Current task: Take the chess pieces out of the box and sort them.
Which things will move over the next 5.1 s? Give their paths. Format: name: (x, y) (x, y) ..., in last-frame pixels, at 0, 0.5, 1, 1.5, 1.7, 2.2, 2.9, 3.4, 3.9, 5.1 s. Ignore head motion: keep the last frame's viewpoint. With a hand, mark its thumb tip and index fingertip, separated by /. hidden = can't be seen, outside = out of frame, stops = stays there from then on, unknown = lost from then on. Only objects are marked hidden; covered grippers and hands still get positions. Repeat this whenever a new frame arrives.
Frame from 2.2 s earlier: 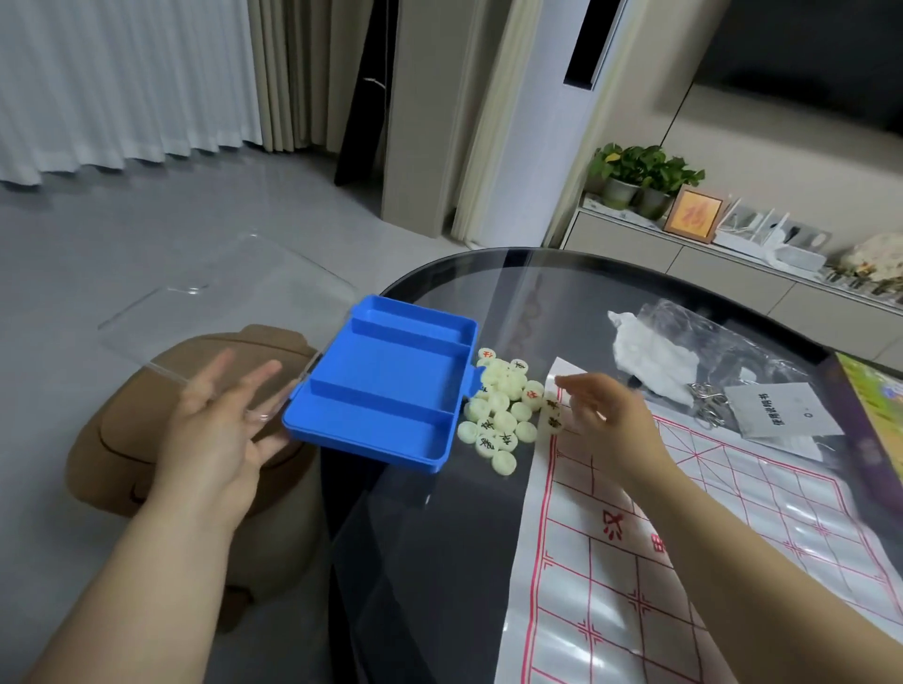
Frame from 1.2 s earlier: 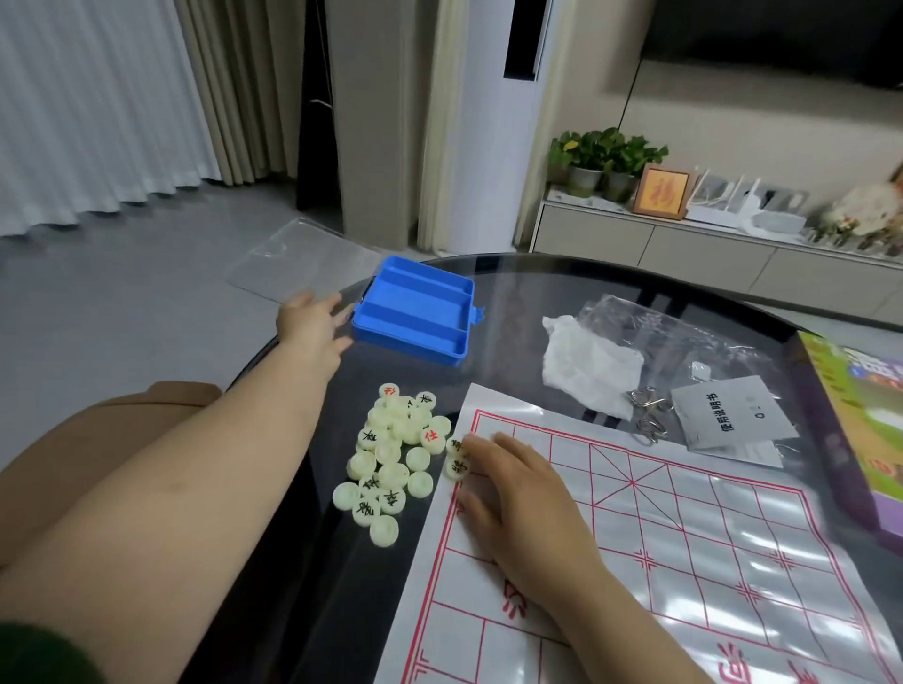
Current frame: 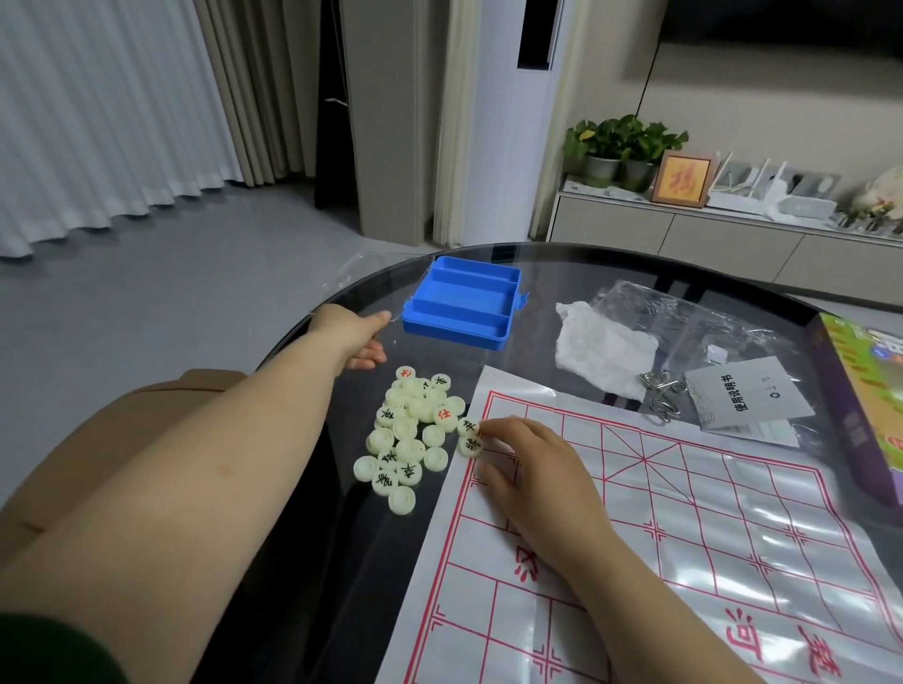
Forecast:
black general chess piece: hidden hidden hidden (350, 516) (332, 533) (323, 525) stops
black elephant chess piece: (365, 468) (365, 468) (364, 472) (294, 469) (279, 468) (256, 493) (217, 538) (263, 506) (300, 480) (311, 498)
left hand: (389, 313)/(379, 336) (390, 472)/(390, 416) (373, 453)/(380, 412) (290, 469)/(308, 423) (272, 468)/(297, 424) (291, 490)/(323, 444) (245, 535)/(245, 488) (295, 485)/(309, 488) (297, 444)/(308, 416) (339, 524)/(351, 498)
right hand: (475, 446)/(467, 407) (467, 451)/(467, 407) (468, 423)/(454, 388) (346, 499)/(324, 447) (321, 523)/(310, 470) (368, 467)/(365, 451) (362, 474)/(366, 446) (372, 498)/(375, 476) (389, 479)/(377, 443) (394, 457)/(400, 461)

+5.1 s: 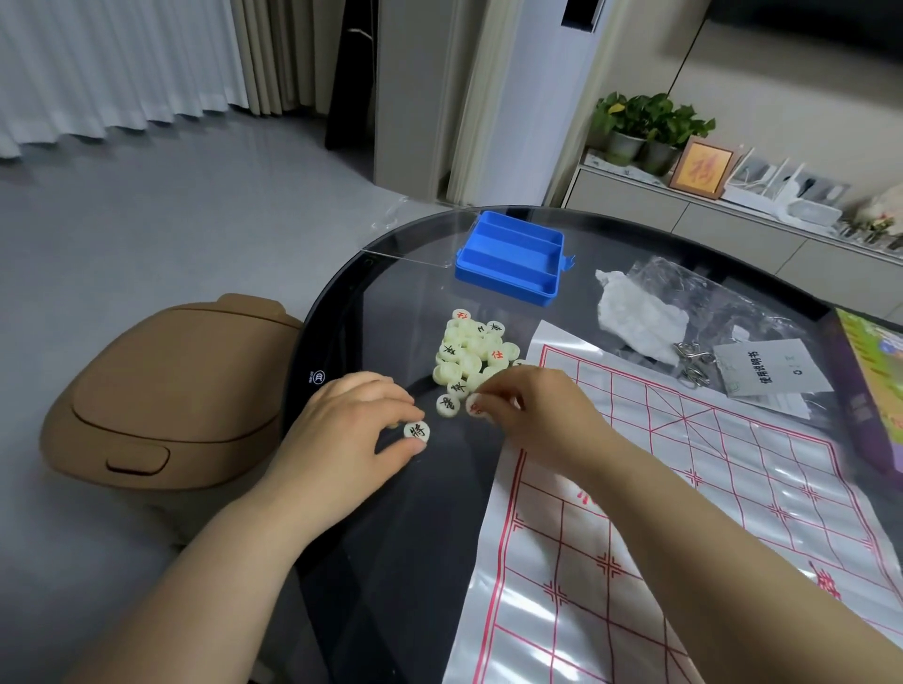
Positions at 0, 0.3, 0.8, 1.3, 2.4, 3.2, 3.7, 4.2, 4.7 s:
red-marked chess piece: (476, 405) (456, 452) (467, 430) (396, 325) (404, 298) stops
red advisor chess piece: hidden hidden hidden hidden hidden (490, 351) (447, 444) stops
red advisor chess piece: hidden hidden hidden hidden hidden hidden hidden (512, 366) (458, 438)
left hand: (432, 436)/(425, 421) (428, 431)/(435, 381) (410, 369)/(416, 345) (423, 442)/(426, 397) (419, 445)/(428, 421) (425, 456)/(429, 410) (441, 446)/(442, 412) (438, 449)/(455, 410) (448, 451)/(446, 400)
right hand: (468, 388)/(467, 394) (444, 436)/(438, 428) (453, 422)/(447, 410) (385, 314)/(392, 308) (453, 321)/(459, 318) (467, 356)/(458, 344) (500, 367)/(493, 350) (504, 363)/(495, 343) (432, 440)/(418, 412)

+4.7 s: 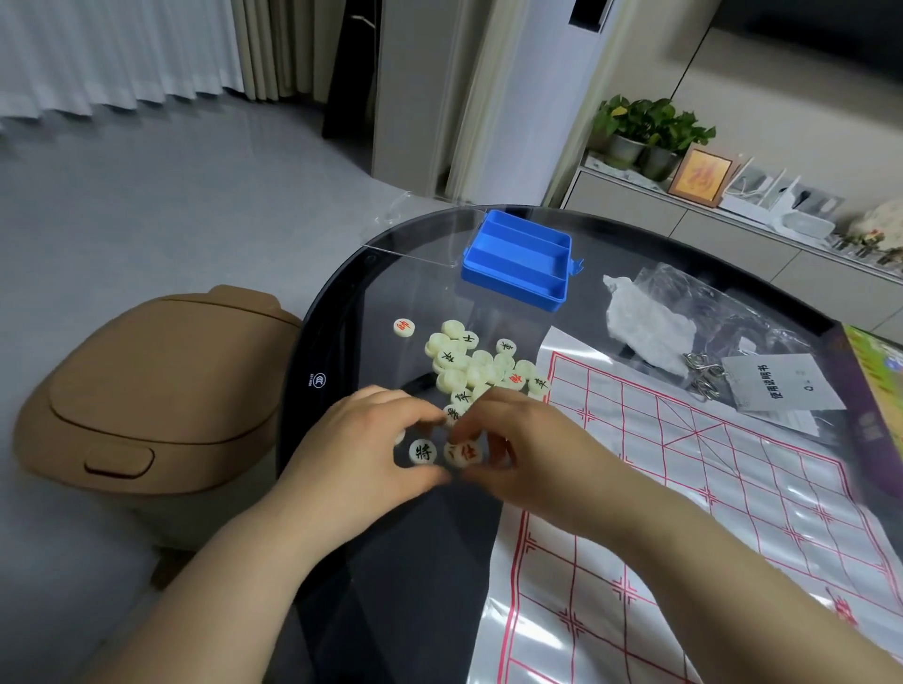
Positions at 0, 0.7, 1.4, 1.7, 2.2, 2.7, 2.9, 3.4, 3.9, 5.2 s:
red advisor chess piece: (454, 454) (407, 384) (409, 311) stops
red advisor chess piece: (468, 451) (452, 358) (442, 297) (445, 305) stops
red-marked chess piece: hidden hidden hidden (453, 329) (469, 324) (484, 335) (481, 344) (479, 326) hidden hidden
red-marked chess piece: hidden hidden hidden hidden (424, 344) (404, 322) (397, 314) (375, 341) (371, 330) (368, 327)
left hand: (456, 464)/(456, 410) (432, 468)/(436, 434) (429, 467)/(443, 441) (437, 448)/(447, 419) (414, 360)/(430, 332) (417, 326)/(426, 310) (400, 311)/(410, 299) (367, 322)/(380, 302) (354, 316)/(363, 313) (348, 408)/(370, 388)
right hand: (441, 453)/(426, 422) (395, 367)/(380, 361) (433, 298)/(428, 285) (456, 304)/(446, 287) (473, 319)/(460, 323) (481, 327)/(477, 329) (488, 327)/(474, 330) (494, 313)/(476, 312) (450, 315)/(441, 302) (401, 330)/(389, 325)

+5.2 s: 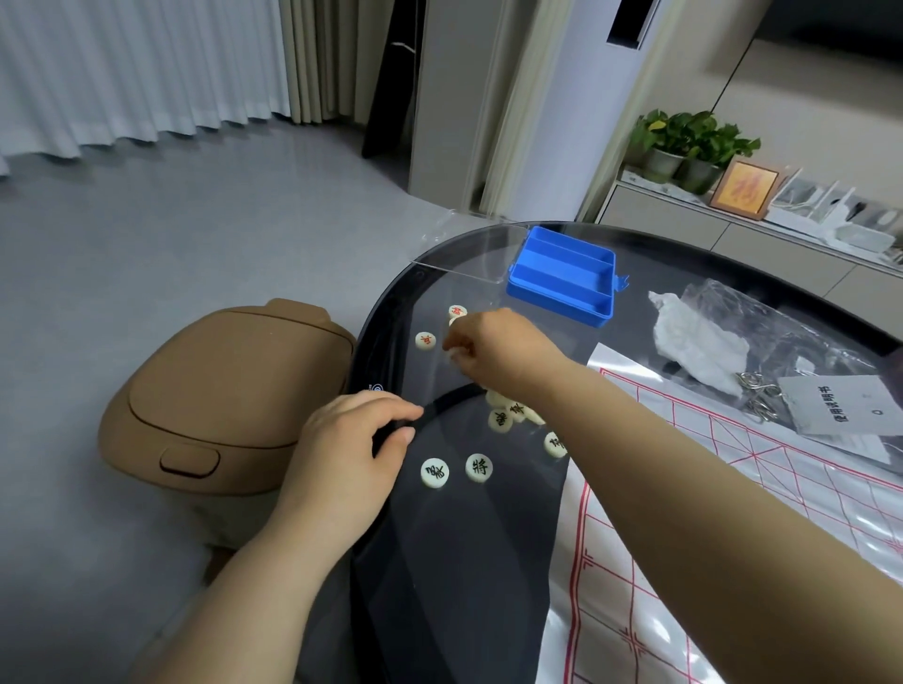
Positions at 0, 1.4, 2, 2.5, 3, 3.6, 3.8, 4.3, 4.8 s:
red-marked chess piece: hidden hidden hidden (508, 420) (435, 421) (410, 411) (406, 408) (464, 355) (477, 354)
left hand: (407, 418)/(428, 400) (412, 394)/(431, 381) (417, 394)/(433, 382) (414, 391)/(430, 376) (411, 389)/(426, 375) (402, 390)/(419, 380) (412, 422)/(419, 430) (466, 465)/(464, 422) (479, 415)/(481, 405)
right hand: (454, 344)/(441, 339) (484, 320)/(475, 303) (511, 450)/(497, 437) (497, 446)/(483, 427) (438, 412)/(431, 401) (419, 391)/(412, 378) (403, 394)/(397, 366) (457, 343)/(455, 333) (520, 426)/(522, 405)

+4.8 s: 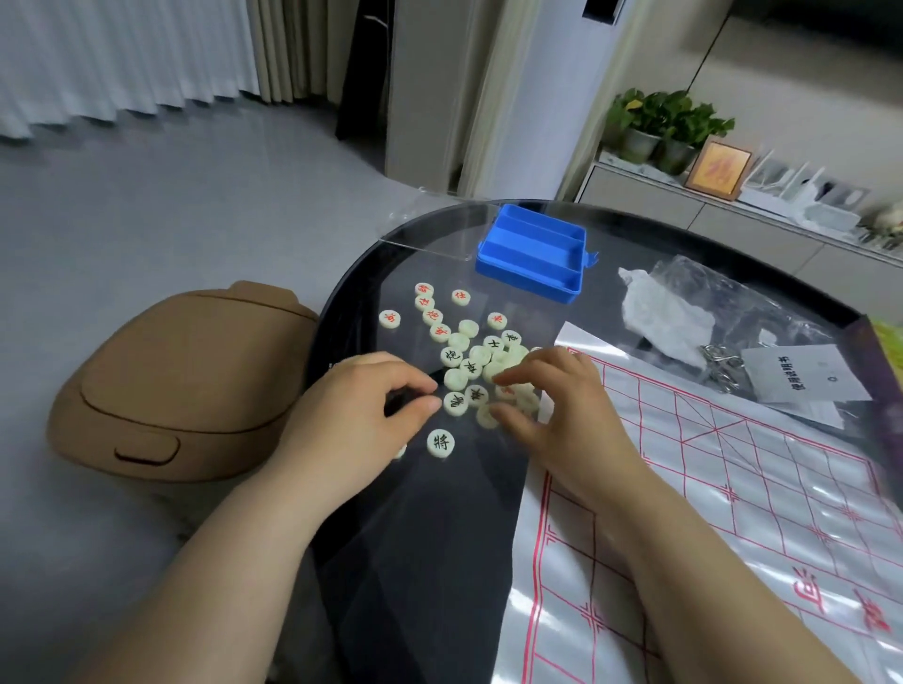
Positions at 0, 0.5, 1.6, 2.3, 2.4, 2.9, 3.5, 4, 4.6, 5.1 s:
black elephant chess piece: (456, 403) (455, 399) (396, 417) stops
red-marked chess piece: (488, 416) (495, 413) hidden (420, 323) stops
black-marked chess piece: (477, 395) (477, 395) (477, 395) (477, 395) (477, 395) (472, 413) (496, 425) stops
black advisor chess piece: hidden hidden hidden hidden hidden hidden (458, 369) (413, 379) (435, 410) (433, 422)
black chariot chess piece: (512, 416) (512, 416) (512, 416) (512, 416) (512, 416) hidden hidden (503, 433) (489, 445) (486, 452)
left hand: (440, 390)/(444, 380) (471, 391)/(458, 373) (407, 402)/(415, 397) (394, 391)/(410, 387) (397, 388)/(413, 384) (465, 379)/(476, 343) (464, 360)/(469, 344) (408, 360)/(421, 356) (440, 399)/(462, 395) (471, 402)/(486, 386)
right hand: (484, 401)/(487, 380) (495, 402)/(497, 418) (465, 415)/(453, 402) (420, 318)/(422, 294) (445, 359)/(443, 342) (461, 430)/(460, 412) (508, 403)/(501, 387) (483, 423)/(471, 411) (470, 447)/(462, 421) (517, 390)/(518, 375)

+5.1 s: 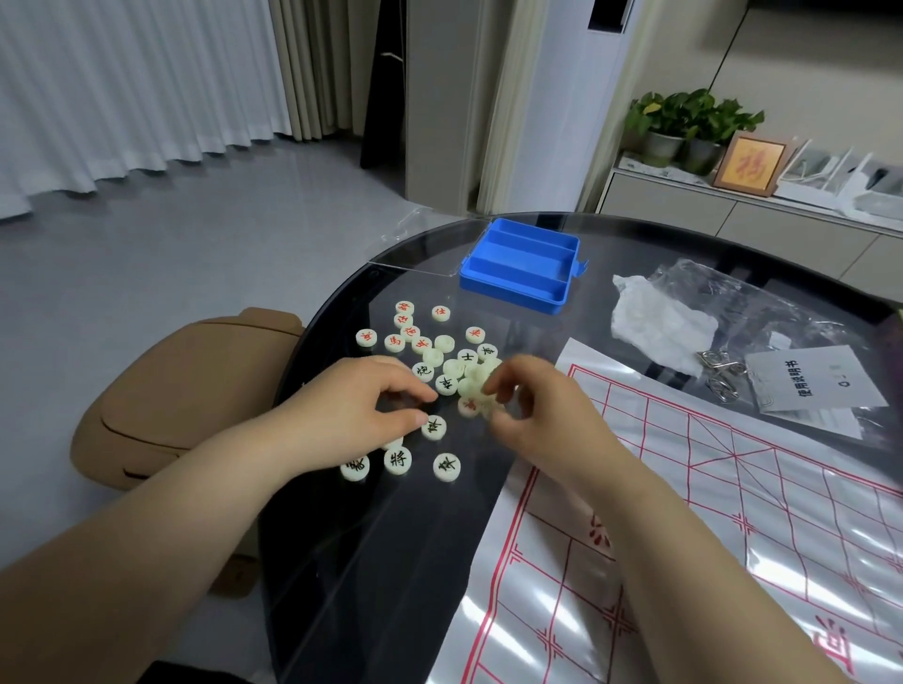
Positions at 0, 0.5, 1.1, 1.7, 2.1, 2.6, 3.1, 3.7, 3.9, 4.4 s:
red-marked chess piece: (468, 405) (470, 404) (470, 404) (470, 404) (470, 404) (470, 404) (470, 404) (467, 424) stops
black soldier chess piece: hidden (493, 407) (511, 408) (508, 404) (475, 440) (461, 448) stops
red-marked chess piece: hidden hidden (487, 393) (466, 353) (370, 384) (386, 366) (391, 362) (396, 357) (399, 355) hidden
black cannon chess piece: (423, 371) (423, 371) (423, 371) (423, 371) (423, 371) (423, 371) (424, 369) (408, 401) (391, 409) hidden
left hand: (430, 417)/(447, 401) (445, 380)/(458, 360) (499, 402)/(502, 369) (466, 336)/(473, 344) (374, 368)/(381, 366) (391, 350)/(396, 347) (432, 367)/(439, 342) (413, 406)/(433, 381) (394, 416)/(420, 394) (462, 395)/(456, 365)
right hand: (477, 404)/(474, 389) (480, 403)/(489, 384) (497, 395)/(493, 379) (511, 381)/(493, 380) (468, 417)/(455, 419) (454, 420)/(444, 426) (473, 392)/(460, 366) (468, 399)/(461, 386) (509, 381)/(497, 349) (489, 380)/(483, 372)

